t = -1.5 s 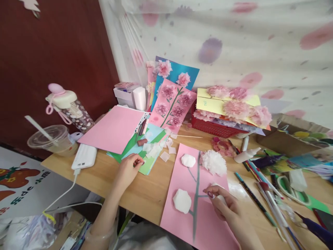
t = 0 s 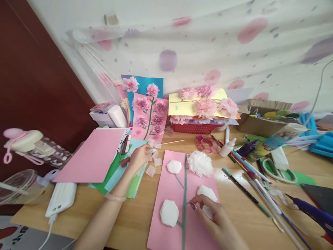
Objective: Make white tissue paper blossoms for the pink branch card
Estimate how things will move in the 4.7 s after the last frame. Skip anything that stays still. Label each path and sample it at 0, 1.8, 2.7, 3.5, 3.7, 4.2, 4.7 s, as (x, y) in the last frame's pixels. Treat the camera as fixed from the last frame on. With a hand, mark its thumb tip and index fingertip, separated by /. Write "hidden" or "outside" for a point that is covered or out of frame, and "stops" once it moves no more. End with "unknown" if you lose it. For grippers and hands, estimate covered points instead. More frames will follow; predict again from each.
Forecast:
left hand: (151, 154)/(151, 150) (141, 151)/(142, 151) (145, 162)/(147, 162) (126, 161)/(126, 156) (139, 154)/(138, 156) (139, 146)/(139, 148) (133, 158)/(133, 159)

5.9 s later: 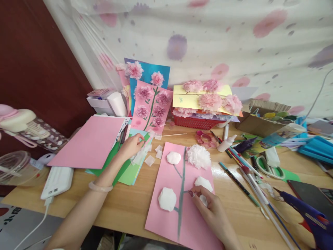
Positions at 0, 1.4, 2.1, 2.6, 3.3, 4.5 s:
small white tissue scrap: hidden (124, 156) (161, 182) (164, 187) outside hidden
left hand: (143, 142)/(144, 142) (126, 149)/(122, 147) (164, 177)/(161, 164) (160, 163)/(169, 165) (192, 192)/(198, 188) unknown
right hand: (193, 193)/(191, 197) (196, 198)/(190, 200) (164, 190)/(164, 182) (167, 193)/(163, 184) outside (186, 171)/(185, 166)

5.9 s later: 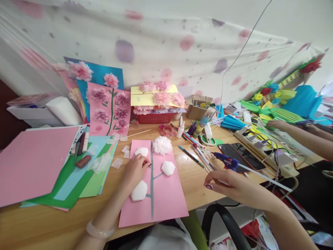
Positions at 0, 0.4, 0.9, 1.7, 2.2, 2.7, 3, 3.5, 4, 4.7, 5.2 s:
small stack of white tissue squares: hidden hidden (197, 140) (157, 151) (155, 150) (154, 153) (158, 152) (156, 151) (155, 152) stops
left hand: (149, 163)/(149, 166) (139, 159)/(136, 159) (206, 181)/(210, 181) (152, 151)/(154, 148) (150, 153)/(154, 150) (149, 152)/(152, 150) (152, 152)/(151, 153) (151, 151)/(153, 151) (149, 151)/(151, 150) stops
right hand: (209, 183)/(207, 187) (218, 194)/(215, 198) (187, 125)/(182, 127) (157, 141)/(153, 143) (156, 157)/(151, 142) (156, 158)/(150, 143) (158, 140)/(153, 142) (159, 140)/(152, 144) (157, 143)/(152, 143) (155, 145)/(151, 143) (154, 146)/(149, 144)

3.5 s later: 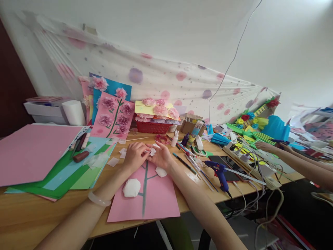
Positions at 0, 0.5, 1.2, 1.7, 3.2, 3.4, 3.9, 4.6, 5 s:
left hand: (148, 152)/(149, 152) (146, 150)/(147, 149) (147, 151)/(147, 149) (147, 150)/(147, 150) (147, 150)/(147, 150) (147, 150)/(148, 150) (147, 149)/(145, 148) (142, 142)/(140, 142) (146, 152)/(145, 149)
right hand: (156, 142)/(149, 144) (154, 145)/(149, 144) (151, 148)/(148, 145) (150, 147)/(146, 145) (149, 148)/(146, 146) (148, 150)/(146, 146) (151, 146)/(148, 145) (151, 152)/(151, 147) (152, 147)/(151, 151)

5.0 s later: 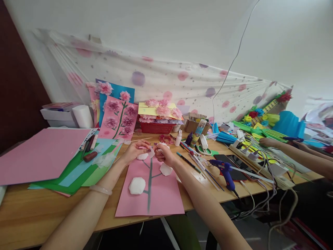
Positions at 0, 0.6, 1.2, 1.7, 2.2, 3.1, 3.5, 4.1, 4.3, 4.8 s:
small stack of white tissue squares: (151, 152) (148, 150) (149, 147) (148, 145) (147, 145) (147, 146) (148, 148) (144, 152) (146, 149) (147, 151)
left hand: (150, 151)/(148, 149) (148, 145)/(146, 144) (149, 144)/(148, 144) (144, 140)/(142, 140) (146, 143)/(144, 142) (144, 141)/(141, 142) (123, 144)/(121, 143) (149, 154)/(150, 148) (146, 152)/(145, 151) (148, 153)/(143, 154)

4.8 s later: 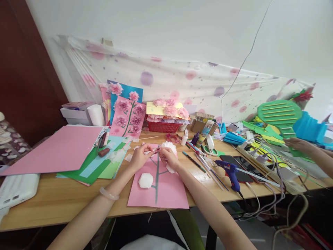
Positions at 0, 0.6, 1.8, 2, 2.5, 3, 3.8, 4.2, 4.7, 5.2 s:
small stack of white tissue squares: (155, 150) (152, 152) (155, 150) (155, 151) (155, 152) (152, 153) (156, 151) (157, 148) (160, 152) (162, 154)
left hand: (155, 152)/(151, 152) (156, 154)/(152, 149) (152, 151)/(156, 148) (151, 152)/(156, 147) (153, 151)/(156, 147) (150, 148)/(153, 149) (134, 142)/(136, 139) (142, 145)/(141, 142) (154, 154)/(157, 150) (150, 149)/(150, 150)
right hand: (158, 150)/(161, 154) (157, 152)/(157, 153) (158, 151)/(155, 152) (157, 150)/(156, 152) (156, 150)/(156, 152) (156, 151)/(155, 153) (155, 153)/(155, 154) (158, 147)/(155, 149) (163, 145)/(157, 146) (159, 148)/(158, 148)

